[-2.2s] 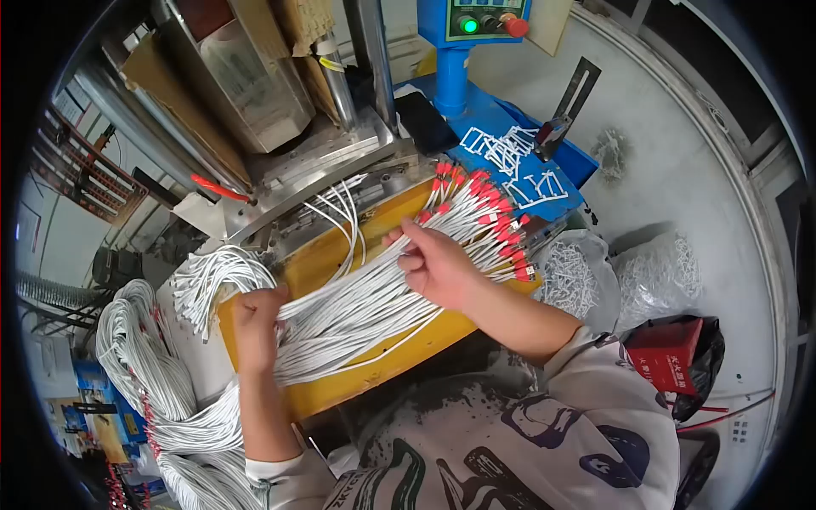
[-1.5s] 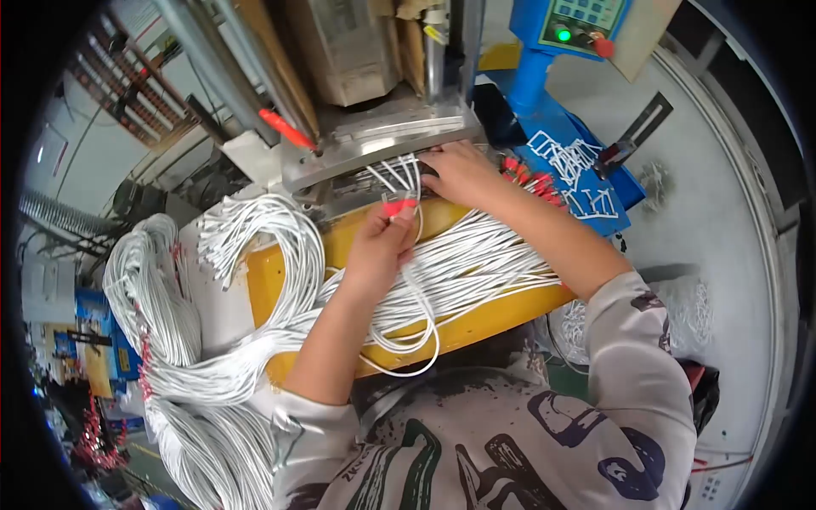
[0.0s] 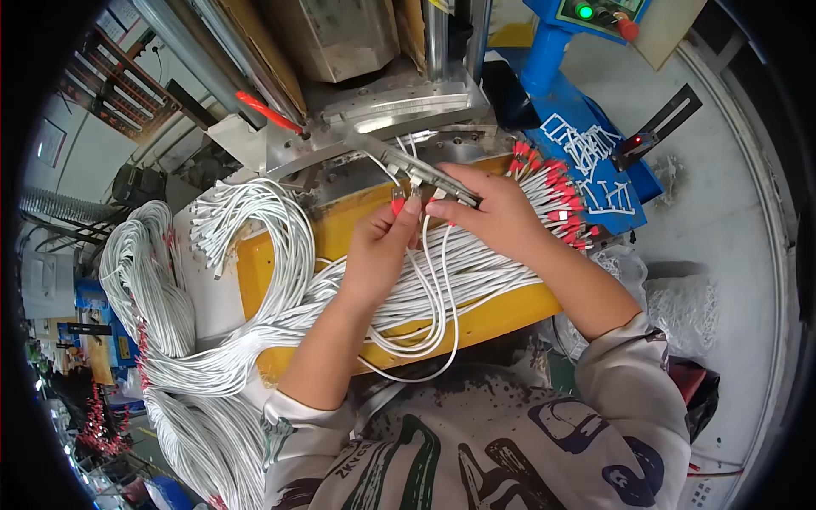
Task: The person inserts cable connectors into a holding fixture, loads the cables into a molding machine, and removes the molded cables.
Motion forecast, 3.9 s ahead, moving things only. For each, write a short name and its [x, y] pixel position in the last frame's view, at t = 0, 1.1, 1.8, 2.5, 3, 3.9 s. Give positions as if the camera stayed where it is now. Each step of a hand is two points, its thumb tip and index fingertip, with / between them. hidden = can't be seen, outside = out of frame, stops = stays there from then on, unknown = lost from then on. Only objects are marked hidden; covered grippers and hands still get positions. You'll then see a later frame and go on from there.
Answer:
metal fixture bar: [418, 168] [410, 179] [477, 200] [487, 212] [487, 212] [398, 108]
metal fixture bar: hidden hidden hidden [384, 125] [371, 155] [375, 174]
bunch of four white cables: [400, 150] [400, 150] [406, 179] [380, 181] [274, 218] hidden
bunch of four white cables: [428, 274] [423, 267] [464, 281] [468, 285] [468, 285] [396, 142]
white plastic molding runner: hidden hidden hidden [381, 136] [370, 177] [567, 137]
left hand: [413, 205]/[431, 217] [375, 184]/[408, 198] [401, 142]/[407, 146] [388, 169]/[400, 161] [239, 228]/[252, 219] [427, 134]/[416, 147]
right hand: [435, 208]/[437, 166] [437, 218]/[440, 182] [467, 188]/[470, 178] [423, 90]/[423, 95] [388, 178]/[392, 165] [407, 77]/[406, 65]

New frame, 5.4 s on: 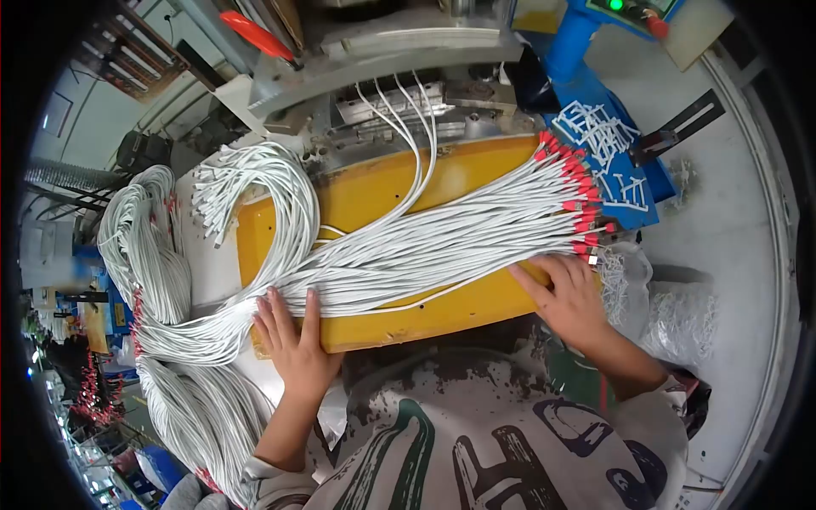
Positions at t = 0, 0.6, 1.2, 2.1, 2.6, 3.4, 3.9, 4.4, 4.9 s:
metal fixture bar: [389, 144] [389, 144] [389, 144] [389, 144] [389, 144] [469, 158] [404, 121] [428, 119] [432, 132]
bunch of four white cables: [418, 147] [418, 147] [417, 164] [413, 136] stops
bunch of four white cables: hidden hidden hidden [467, 194] [463, 220] [404, 243] [422, 250] [432, 254] [434, 252]
left hand: [346, 331]/[313, 292] [343, 331]/[309, 290] [365, 251]/[365, 247] [422, 214]/[423, 194] [408, 223]/[421, 223] [407, 178]/[412, 170] [428, 193]/[435, 184] [433, 182]/[439, 187] [420, 177]/[430, 184]
right hand: [543, 294]/[516, 267] [539, 296]/[515, 266] [529, 265]/[536, 266] [452, 231]/[462, 222] [485, 208]/[478, 193] [478, 182]/[497, 179] [451, 155]/[437, 137] [450, 165]/[449, 129] [449, 176]/[456, 141]

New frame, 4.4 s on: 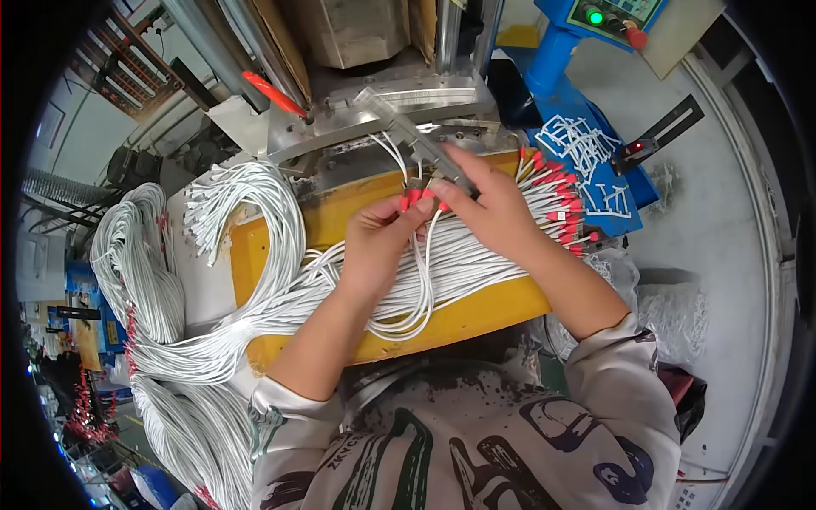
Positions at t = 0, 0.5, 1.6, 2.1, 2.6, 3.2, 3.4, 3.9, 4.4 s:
metal fixture bar: hidden hidden hidden hidden hidden [388, 112] [381, 141] [371, 158] [371, 158]
metal fixture bar: [416, 140] [420, 153] [472, 200] [476, 207] [478, 208] [478, 208] [478, 208] [478, 208] [412, 116]
bunch of four white cables: [398, 153] [398, 153] [398, 153] [365, 197] [353, 184] [361, 197] [348, 250] [262, 225] hidden
bunch of four white cables: [423, 270] [425, 269] [445, 276] [428, 283] [439, 284] [439, 284] [439, 284] [439, 284] [431, 168]
white plastic molding runner: hidden hidden hidden hidden hidden [391, 121] [378, 161] [404, 129] hidden
left hand: [422, 201]/[428, 206] [409, 197]/[419, 203] [370, 151]/[377, 149] [395, 185]/[403, 183] [385, 151]/[394, 148] [397, 170]/[406, 166] [389, 238]/[400, 228] [246, 206]/[259, 207] [473, 184]/[458, 188]
right hand: [438, 185]/[436, 150] [437, 195]/[442, 161] [479, 208]/[482, 183] [449, 175]/[454, 174] [446, 149]/[451, 144] [431, 87]/[432, 89] [420, 139]/[434, 126] [441, 127]/[442, 104] [464, 113]/[463, 109]

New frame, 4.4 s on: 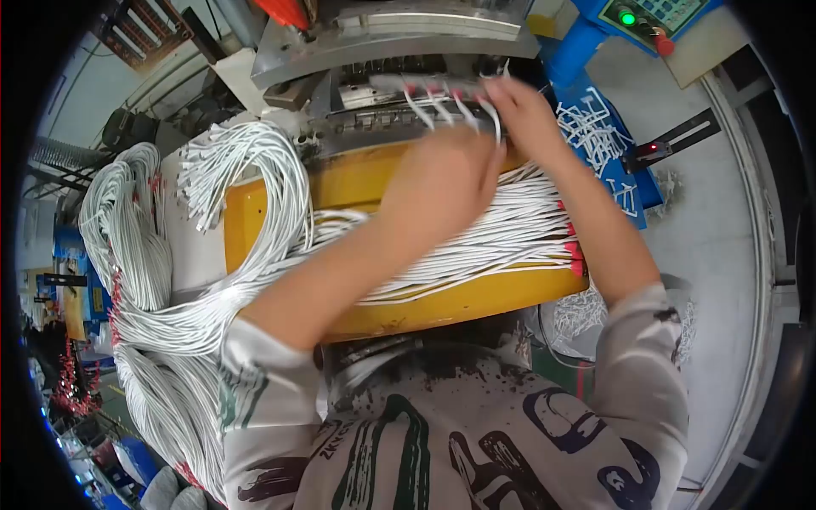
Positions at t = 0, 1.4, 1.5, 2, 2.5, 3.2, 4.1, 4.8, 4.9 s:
bunch of four white cables: [449, 140] [419, 130] stops
bunch of four white cables: hidden hidden hidden hidden hidden [382, 198] [432, 168] [440, 175] [465, 150]
left hand: [495, 160]/[478, 163] [346, 334]/[342, 295] [328, 328]/[322, 291] [325, 324]/[302, 283] [415, 309]/[424, 232] [357, 211]/[356, 203] [351, 213]/[354, 215] [374, 203]/[366, 197] [379, 191]/[371, 187]
right hand: [487, 89]/[484, 86] [500, 322]/[481, 296] [522, 295]/[504, 269] [527, 295]/[509, 268] [514, 308]/[513, 283] [412, 224]/[409, 196] [437, 214]/[450, 190] [440, 207]/[452, 197] [429, 204]/[432, 184]

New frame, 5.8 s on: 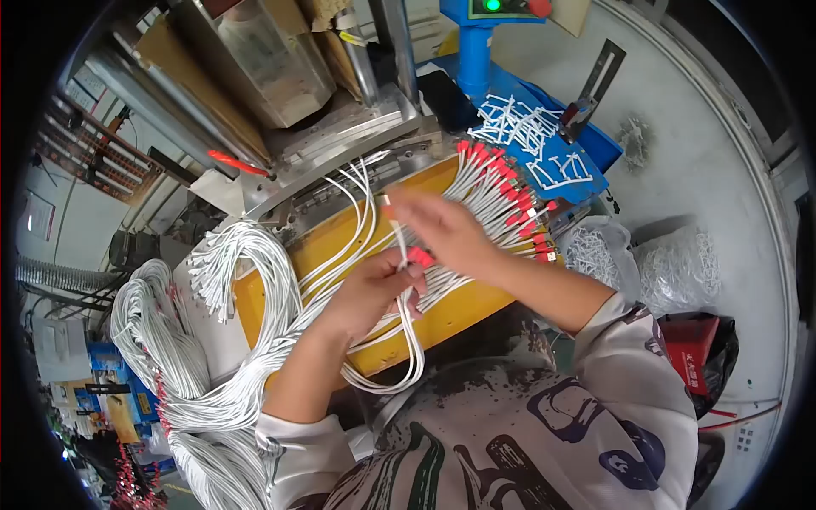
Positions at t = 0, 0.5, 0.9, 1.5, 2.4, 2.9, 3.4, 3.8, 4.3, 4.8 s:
metal fixture bar: [334, 204] [347, 196] [414, 196] [364, 178] [372, 190] [393, 203] [436, 213] stops
metal fixture bar: hidden hidden hidden hidden hidden hidden hidden [351, 146] [348, 181] [349, 193]
bunch of four white cables: [361, 210] [361, 210] [361, 210] [361, 210] [361, 210] [361, 210] [345, 216] [336, 199] [294, 300] hidden
bunch of four white cables: [408, 312] [385, 286] [390, 278] [401, 285] [400, 281] [412, 282] [422, 287] stops
left hand: [417, 270]/[424, 271] [362, 223]/[371, 223] [362, 224]/[367, 222] [379, 226]/[389, 232] [348, 213]/[368, 216] [336, 213]/[354, 214] [352, 197]/[360, 199] [328, 174]/[336, 168] [301, 306]/[313, 297] [363, 285]/[360, 272]
right hand: [393, 226]/[375, 208] [375, 185]/[372, 167] [432, 199]/[440, 194] [385, 206]/[376, 182] [391, 215]/[387, 190] [417, 225]/[411, 208] [386, 175]/[392, 165] [361, 106]/[363, 109] [371, 176]/[377, 162] [456, 206]/[468, 196]

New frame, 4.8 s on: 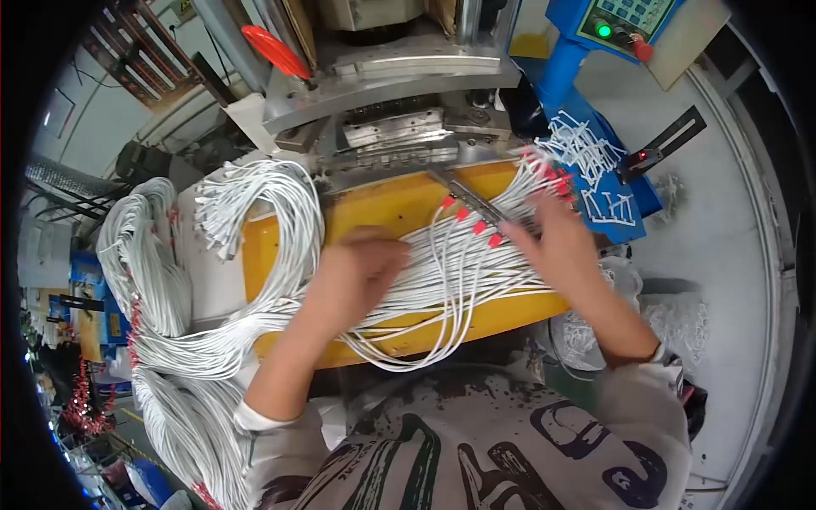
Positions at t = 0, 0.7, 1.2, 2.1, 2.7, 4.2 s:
metal fixture bar: [482, 208] [402, 100] hidden hidden hidden hidden
bunch of four white cables: [454, 280] [402, 147] [413, 159] [411, 169] stops
left hand: [403, 267]/[404, 252] [425, 132]/[415, 142] [410, 132]/[374, 120] [341, 353]/[332, 316] [347, 355]/[332, 305] [395, 224]/[399, 226]
right hand: [520, 214]/[531, 207] [416, 76]/[415, 63] [414, 93]/[414, 83] [536, 311]/[517, 281] [527, 309]/[515, 280] [547, 199]/[531, 167]

